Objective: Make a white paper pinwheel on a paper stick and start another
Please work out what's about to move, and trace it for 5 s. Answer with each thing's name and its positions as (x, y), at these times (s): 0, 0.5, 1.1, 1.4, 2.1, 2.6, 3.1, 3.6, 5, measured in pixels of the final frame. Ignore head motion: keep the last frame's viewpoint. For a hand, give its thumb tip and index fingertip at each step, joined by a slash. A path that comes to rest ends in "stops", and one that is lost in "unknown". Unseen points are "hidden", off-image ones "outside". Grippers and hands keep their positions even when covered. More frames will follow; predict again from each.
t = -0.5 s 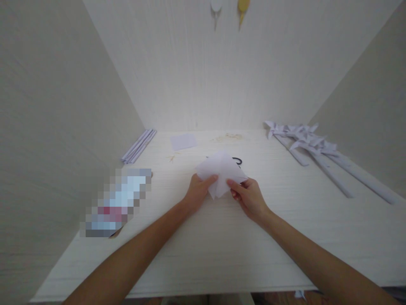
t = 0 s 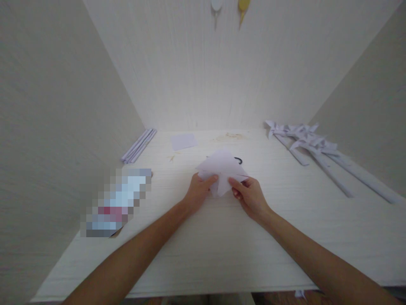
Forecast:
white paper pinwheel sheet: (223, 171) (221, 169) (216, 166) (215, 166) (215, 165) (218, 165) (222, 167) (228, 169) (217, 164)
left hand: (219, 175)/(219, 172) (225, 179)/(222, 177) (218, 174)/(215, 168) (218, 174)/(215, 166) (219, 173)/(216, 170) (222, 175)/(219, 170) (223, 176)/(221, 173) (211, 166)/(205, 160) (221, 177)/(219, 175)
right hand: (228, 179)/(231, 184) (227, 178)/(230, 190) (219, 192)/(221, 194) (220, 192)/(221, 194) (220, 192)/(222, 195) (219, 189)/(224, 194) (218, 189)/(218, 192) (219, 188)/(219, 193) (222, 180)/(224, 191)

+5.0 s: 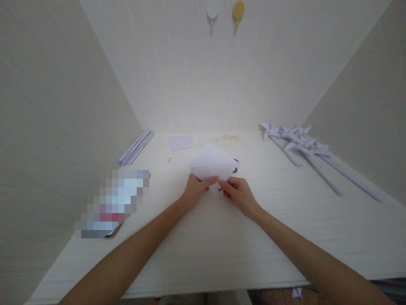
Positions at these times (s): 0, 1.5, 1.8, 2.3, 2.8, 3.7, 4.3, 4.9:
left hand: (218, 177)/(216, 176) (218, 176)/(215, 176) (217, 176)/(214, 176) (217, 176)/(215, 177) (219, 178)/(215, 181) (206, 166)/(205, 172) (222, 181)/(218, 179) (218, 176)/(214, 178)
right hand: (219, 180)/(221, 191) (216, 188)/(218, 191) (217, 188)/(217, 191) (218, 186)/(219, 191) (215, 189)/(218, 195) (221, 183)/(225, 188) (225, 176)/(228, 183) (219, 182)/(222, 191)

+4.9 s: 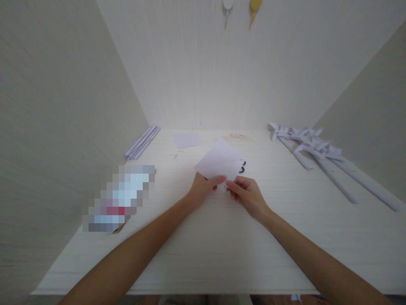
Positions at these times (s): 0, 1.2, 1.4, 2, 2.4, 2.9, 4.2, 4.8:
white paper pinwheel sheet: (221, 163) (219, 162) (218, 162) (219, 163) (218, 162) (220, 164) (229, 174) (227, 182)
left hand: (226, 176)/(221, 177) (224, 175)/(220, 174) (224, 175)/(220, 174) (224, 176)/(220, 174) (224, 174)/(219, 176) (226, 176)/(221, 176) (214, 166)/(212, 172) (226, 179)/(224, 178)
right hand: (227, 182)/(230, 191) (223, 190)/(226, 191) (223, 190)/(226, 193) (224, 187)/(228, 192) (226, 185)/(227, 192) (223, 186)/(227, 194) (235, 174)/(232, 177) (236, 173)/(233, 172)

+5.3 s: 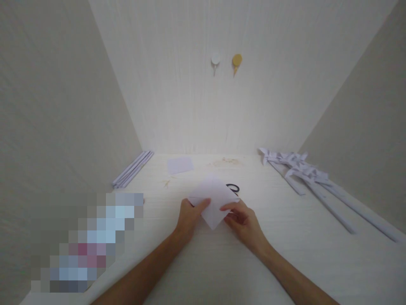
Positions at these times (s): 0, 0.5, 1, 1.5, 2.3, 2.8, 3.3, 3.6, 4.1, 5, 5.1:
white paper pinwheel sheet: (214, 202) (217, 198) (218, 200) (218, 200) (218, 201) (218, 213) stops
left hand: (211, 198)/(209, 197) (216, 201)/(215, 202) (218, 205)/(218, 203) (219, 206)/(217, 207) (215, 205)/(213, 200) (215, 214)/(214, 209) (217, 217)/(219, 213) stops
right hand: (225, 217)/(224, 212) (221, 211)/(222, 214) (223, 207)/(224, 216) (223, 208)/(224, 217) (241, 197)/(236, 201) (237, 224)/(231, 221) (234, 224)/(235, 223) (231, 211)/(232, 217) (225, 213)/(228, 218) (224, 213)/(225, 217) (224, 213)/(225, 217)

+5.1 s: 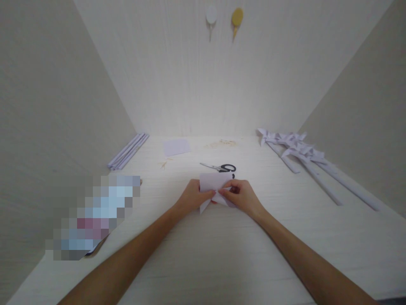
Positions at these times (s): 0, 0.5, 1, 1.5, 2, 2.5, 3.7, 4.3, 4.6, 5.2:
right hand: (219, 190)/(220, 193) (219, 190)/(220, 193) (219, 190)/(220, 192) (233, 175)/(234, 171) (230, 180)/(230, 177) (233, 179)/(234, 182) (225, 188)/(218, 188) (225, 188)/(219, 188) (229, 192)/(218, 188) (231, 188)/(224, 174)

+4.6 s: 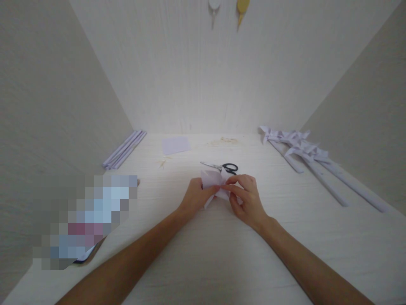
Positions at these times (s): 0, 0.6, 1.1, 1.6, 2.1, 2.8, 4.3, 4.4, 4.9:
white paper pinwheel sheet: (217, 185) (220, 185) (224, 189) (224, 187) (229, 183) (222, 181) (225, 182) (225, 183) (225, 187)
left hand: (220, 187)/(218, 189) (219, 187)/(218, 188) (221, 193)/(223, 191) (222, 190)/(224, 191) (229, 186)/(218, 177) (222, 184)/(209, 172) (225, 187)/(210, 176) (225, 188)/(211, 176) (224, 191)/(213, 178)
right hand: (233, 193)/(221, 189) (234, 189)/(227, 175) (225, 191)/(233, 164) (226, 188)/(237, 164) (231, 182)/(250, 162) (228, 185)/(248, 158) (229, 185)/(239, 162) (234, 182)/(238, 165) (239, 182)/(238, 182)

